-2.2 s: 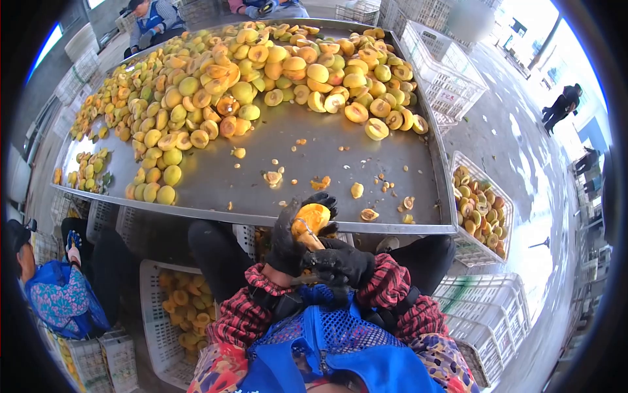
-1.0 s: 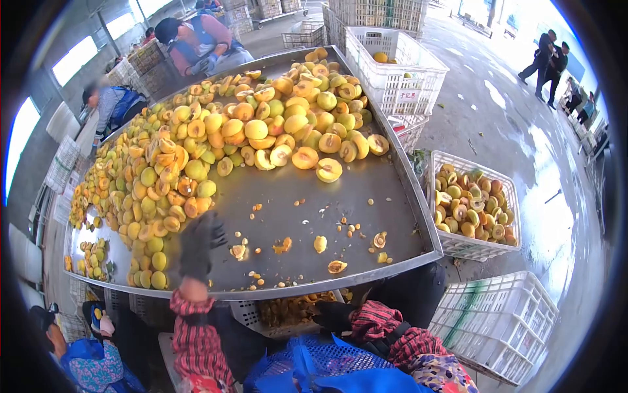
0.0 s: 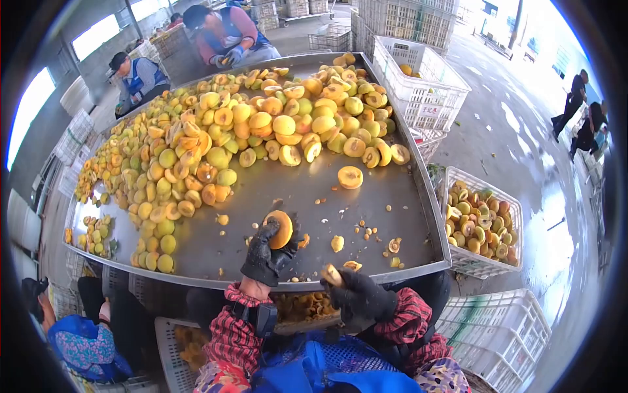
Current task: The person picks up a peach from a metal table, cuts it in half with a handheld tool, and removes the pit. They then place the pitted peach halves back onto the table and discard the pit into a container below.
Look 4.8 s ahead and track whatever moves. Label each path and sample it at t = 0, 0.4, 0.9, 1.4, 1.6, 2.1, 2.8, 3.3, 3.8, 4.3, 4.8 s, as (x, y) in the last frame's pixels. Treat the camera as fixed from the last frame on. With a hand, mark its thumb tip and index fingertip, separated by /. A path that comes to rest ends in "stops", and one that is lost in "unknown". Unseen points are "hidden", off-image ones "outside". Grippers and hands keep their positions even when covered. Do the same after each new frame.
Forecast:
wooden-handled pitting knife: (332, 275) (304, 265) (304, 271) (298, 279) (301, 282) (308, 298) (326, 304) (326, 300) (335, 292) (318, 270) (304, 275)
yellow peach half: (279, 229) (291, 257) (302, 260) (301, 259) (307, 262) (272, 268) hidden hidden hidden hidden hidden
yellow peach half: (289, 155) (289, 155) (289, 155) (289, 155) (289, 155) (289, 155) (289, 155) (294, 153) (286, 195) (293, 249) (290, 266)
left hand: (273, 222)/(282, 209) (259, 241)/(291, 228) (290, 249)/(297, 242) (291, 255)/(294, 245) (295, 252)/(304, 245) (263, 256)/(267, 249) (226, 237)/(223, 227) (293, 143)/(282, 143) (278, 183)/(293, 176) (267, 238)/(294, 226) (258, 252)/(287, 238)
right hand: (329, 289)/(324, 287) (304, 284)/(308, 279) (305, 291)/(307, 280) (293, 297)/(293, 301) (298, 298)/(298, 302) (309, 318)/(301, 312) (326, 320)/(320, 312) (331, 309)/(324, 304) (336, 308)/(326, 299) (318, 295)/(318, 287) (308, 297)/(307, 286)

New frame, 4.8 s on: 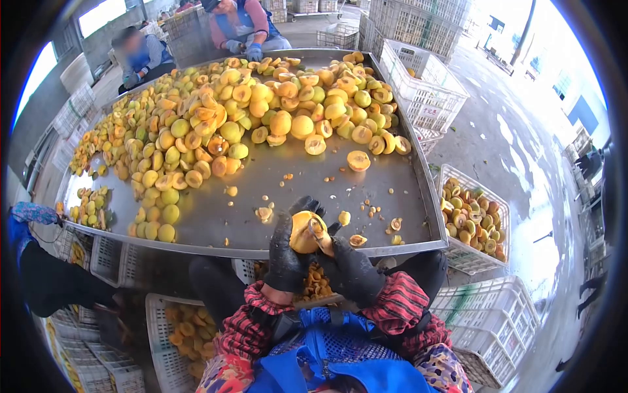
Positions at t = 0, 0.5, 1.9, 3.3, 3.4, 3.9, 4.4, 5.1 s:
wooden-handled pitting knife: (322, 239) (319, 243) (308, 259) (291, 265) (292, 263) (296, 262) (291, 242) (290, 252)
yellow peach half: (306, 232) (306, 235) (304, 242) (292, 244) (293, 242) (295, 244) (286, 232) (288, 239)
left hand: (281, 213)/(308, 202) (282, 217)/(307, 206) (297, 230)/(305, 227) (290, 242)/(289, 233) (291, 242)/(288, 230) (288, 234)/(294, 231) (275, 219)/(283, 213) (287, 231)/(292, 223)
right hand: (324, 260)/(324, 250) (318, 266)/(316, 241) (308, 283)/(309, 271) (284, 282)/(289, 286) (286, 279)/(292, 284) (294, 284)/(300, 277) (291, 262)/(298, 251) (287, 271)/(288, 262)

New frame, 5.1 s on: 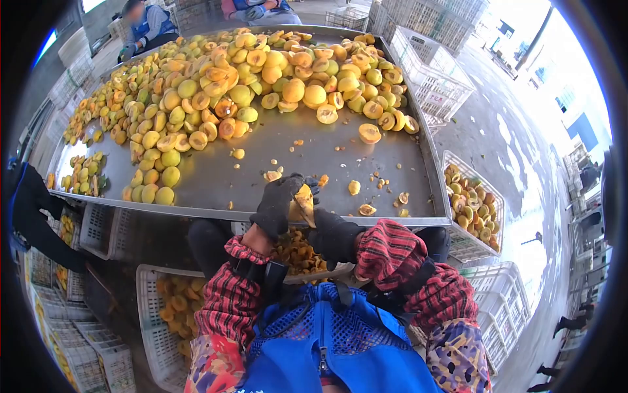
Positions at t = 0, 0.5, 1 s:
left hand: (303, 191)/(307, 184) (286, 180)/(296, 168) (294, 182)/(298, 174)

